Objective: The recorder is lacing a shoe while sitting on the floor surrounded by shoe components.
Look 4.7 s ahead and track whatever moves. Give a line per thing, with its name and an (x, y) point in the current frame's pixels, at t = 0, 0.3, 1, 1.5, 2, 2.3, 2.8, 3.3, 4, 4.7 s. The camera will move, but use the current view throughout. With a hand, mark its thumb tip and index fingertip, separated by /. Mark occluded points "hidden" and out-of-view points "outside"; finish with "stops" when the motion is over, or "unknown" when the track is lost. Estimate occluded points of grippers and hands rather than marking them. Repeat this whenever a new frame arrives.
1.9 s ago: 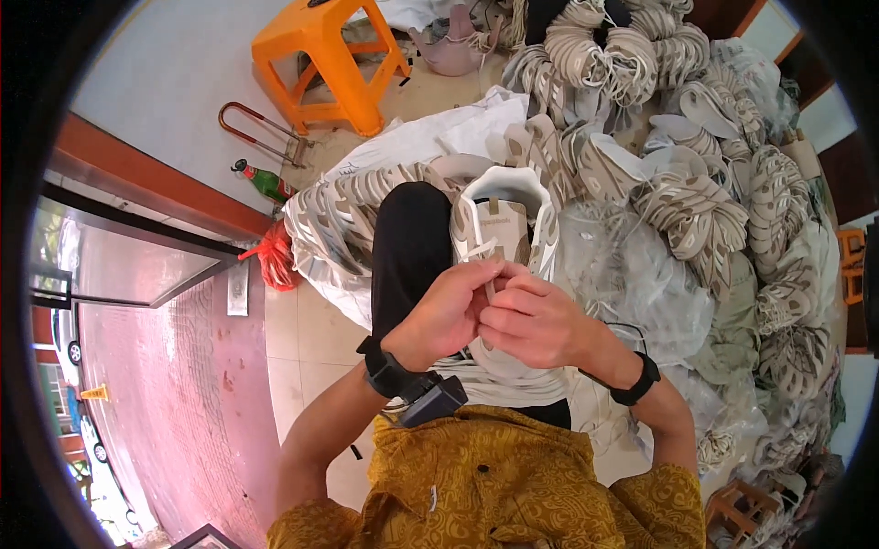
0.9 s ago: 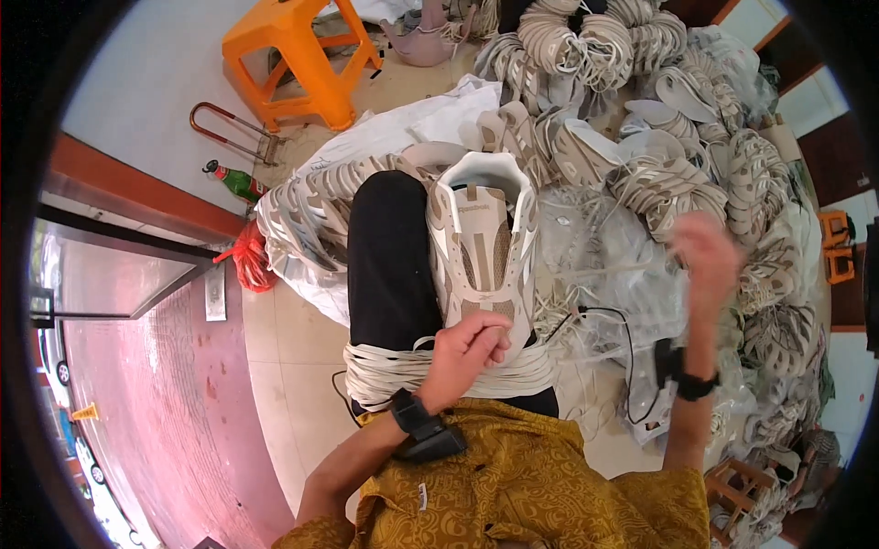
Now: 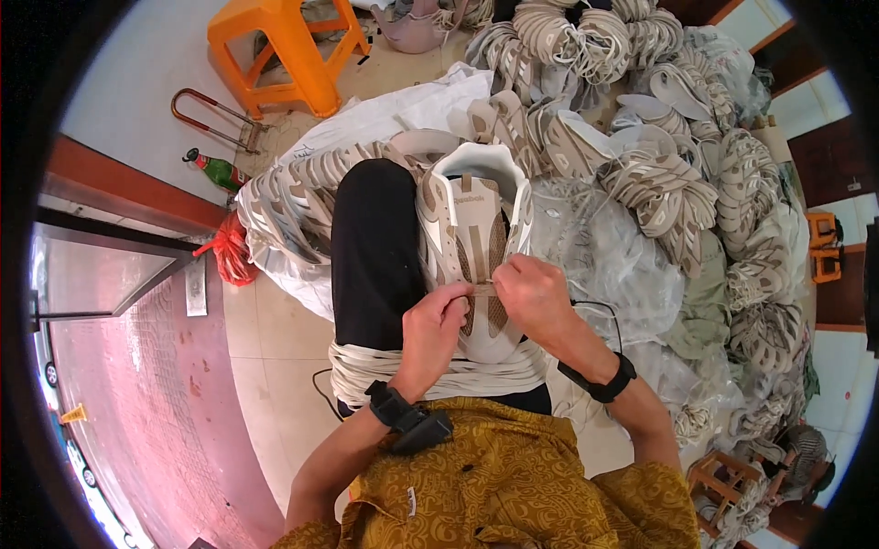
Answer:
flat cream shoelace: (490, 283) (491, 283) (489, 286) (490, 284) (488, 286) (483, 284) (483, 275) (471, 278) (449, 276) (443, 333)
left hand: (460, 301)/(468, 289) (461, 303)/(467, 289) (464, 307)/(470, 289) (465, 305)/(471, 288) (466, 314)/(470, 290) (465, 314)/(469, 292) (463, 288)/(460, 285) (467, 287)/(455, 286) (408, 270)/(405, 276) (447, 289)/(456, 275)
right hand: (503, 281)/(509, 284) (506, 278)/(513, 284) (502, 287)/(502, 284) (504, 276)/(507, 276) (501, 279)/(499, 277) (492, 283)/(490, 276) (495, 270)/(490, 264) (486, 278)/(478, 265) (487, 284)/(486, 270) (440, 328)/(434, 318)

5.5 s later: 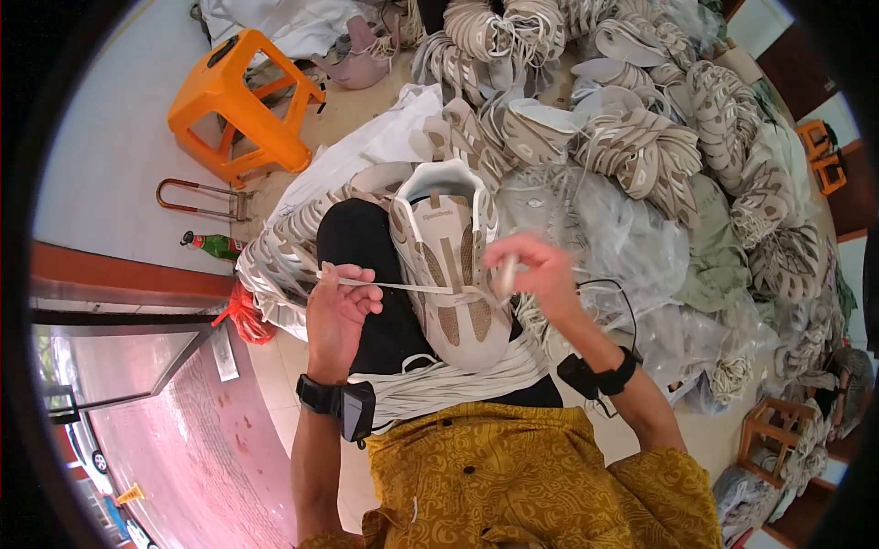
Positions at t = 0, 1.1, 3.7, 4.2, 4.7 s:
beige and white sneaker upper: (449, 265) (455, 264) hidden hidden (417, 286)
flat cream shoelace: (433, 290) (387, 287) hidden hidden (376, 374)
left hand: (320, 267)/(356, 271) (181, 293)/(197, 281) unknown
right hand: (499, 280)/(492, 256) (481, 281)/(467, 242) unknown

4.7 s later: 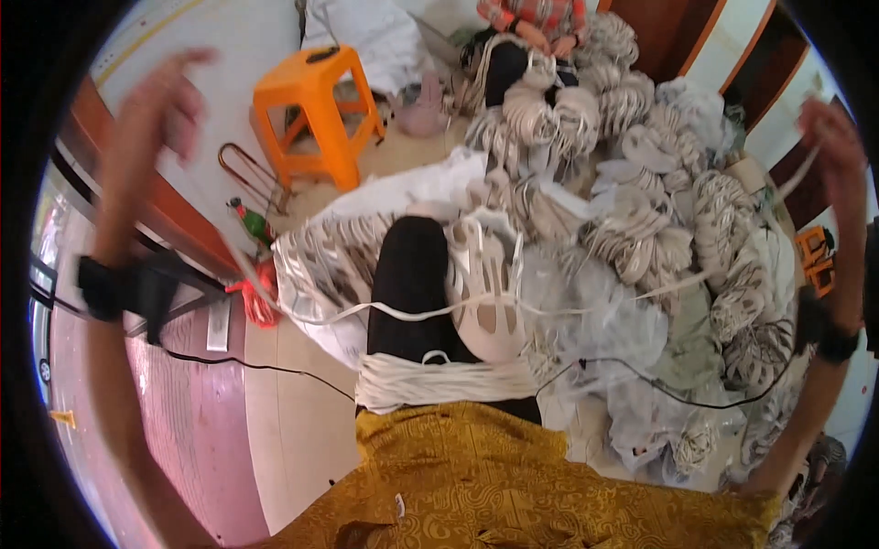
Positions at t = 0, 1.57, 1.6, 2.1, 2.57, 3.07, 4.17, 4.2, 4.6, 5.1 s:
flat cream shoelace: (483, 299) (463, 324) (463, 324) (458, 322) (454, 321) (456, 323) (492, 321) (492, 322) (490, 327) (493, 320)
left hand: (174, 64)/(211, 56) (449, 323)/(450, 317) (449, 325)/(451, 318) (447, 315)/(453, 303) (445, 326)/(444, 314) (446, 322)/(445, 315) (481, 299)/(475, 300) (480, 301)/(473, 301) (490, 318)/(483, 315) (490, 318)/(490, 308)
right hand: (820, 128)/(805, 101) (474, 330)/(471, 306) (473, 330)/(470, 306) (474, 315)/(474, 312) (464, 311)/(456, 305) (464, 313)/(456, 310) (507, 337)/(504, 331) (509, 333)/(506, 328) (503, 340)/(503, 341) (501, 333)/(503, 337)

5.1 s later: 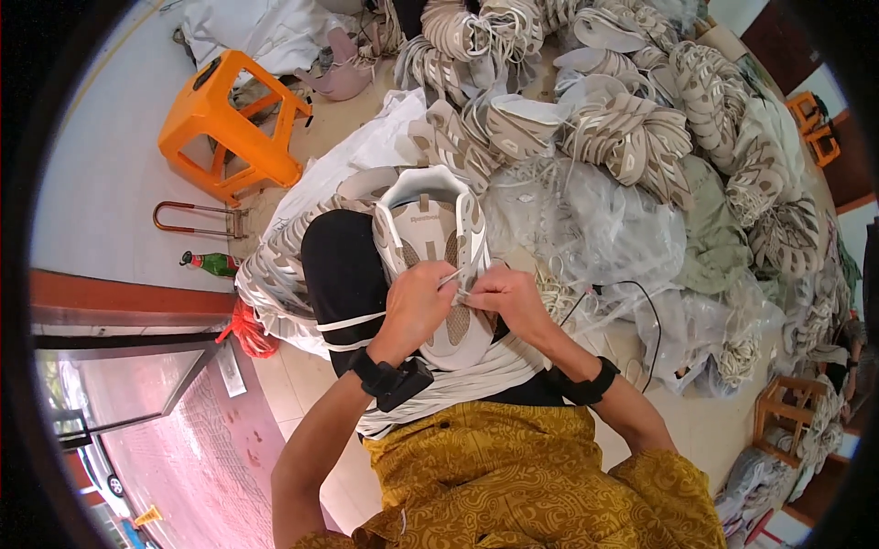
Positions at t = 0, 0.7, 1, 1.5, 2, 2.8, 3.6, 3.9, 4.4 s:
beige and white sneaker upper: (433, 258) (435, 258) (441, 253) (455, 250) (449, 246) (448, 261) (438, 240) (445, 257) (433, 268)
flat cream shoelace: (457, 285) (459, 280) (470, 273) (484, 273) (475, 261) (454, 265) (445, 249) (429, 265) (419, 216)
left hand: (452, 284)/(450, 271) (457, 286)/(458, 271) (462, 277)/(467, 264) (473, 277)/(476, 273) (468, 272)/(465, 273) (432, 237)/(437, 251) (443, 245)/(452, 238) (395, 212)/(406, 212) (398, 122)/(418, 141)
right hand: (471, 299)/(476, 300) (473, 297)/(482, 295) (474, 287)/(482, 286) (489, 288)/(491, 285) (481, 280)/(489, 260) (475, 281)/(477, 265) (442, 256)/(444, 252) (445, 265)/(439, 250) (417, 256)/(393, 233)

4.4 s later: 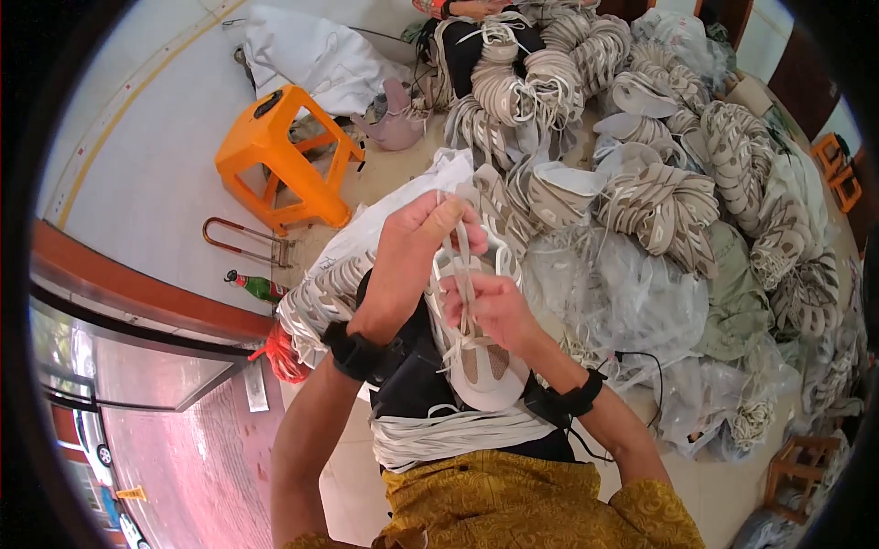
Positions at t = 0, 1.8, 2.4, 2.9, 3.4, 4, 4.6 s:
beige and white sneaker upper: (481, 323) (481, 323) (481, 323) (475, 311) (468, 310) stops
flat cream shoelace: (464, 281) (481, 278) (462, 294) (501, 273) (515, 274) (529, 271) (529, 273)
left hand: (454, 201)/(469, 217) (430, 343)/(445, 341) (392, 354)/(415, 354) (481, 352)/(485, 340) (496, 351)/(494, 342) (506, 339)/(502, 336) (483, 329)/(482, 324)
right hand: (458, 315)/(438, 291) outside (556, 8)/(586, 30) (549, 26)/(550, 38) (588, 42)/(591, 52) (568, 94)/(572, 101) (541, 101)/(546, 108)

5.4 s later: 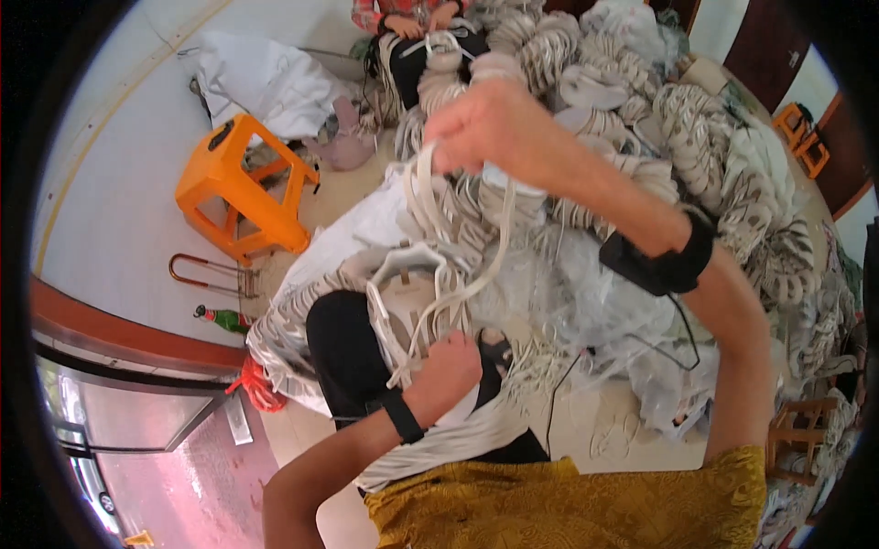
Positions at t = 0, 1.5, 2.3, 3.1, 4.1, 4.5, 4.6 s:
beige and white sneaker upper: (426, 327) (424, 327) (423, 335) (415, 343) stops
flat cream shoelace: (474, 285) (458, 287) (456, 294) (438, 302) (433, 307) (425, 318) (429, 313)
left hand: (463, 364)/(460, 359) (454, 360)/(461, 343) (450, 380)/(454, 369) (486, 391)/(500, 368) (384, 372)/(389, 362) (370, 372)/(377, 365) (369, 366)/(377, 360)
right hand: (441, 160)/(446, 165) (436, 139)/(443, 143) (442, 161)/(450, 166) (448, 142)/(446, 146) (410, 123)/(402, 128) (413, 127)/(409, 134) (420, 125)/(413, 129)

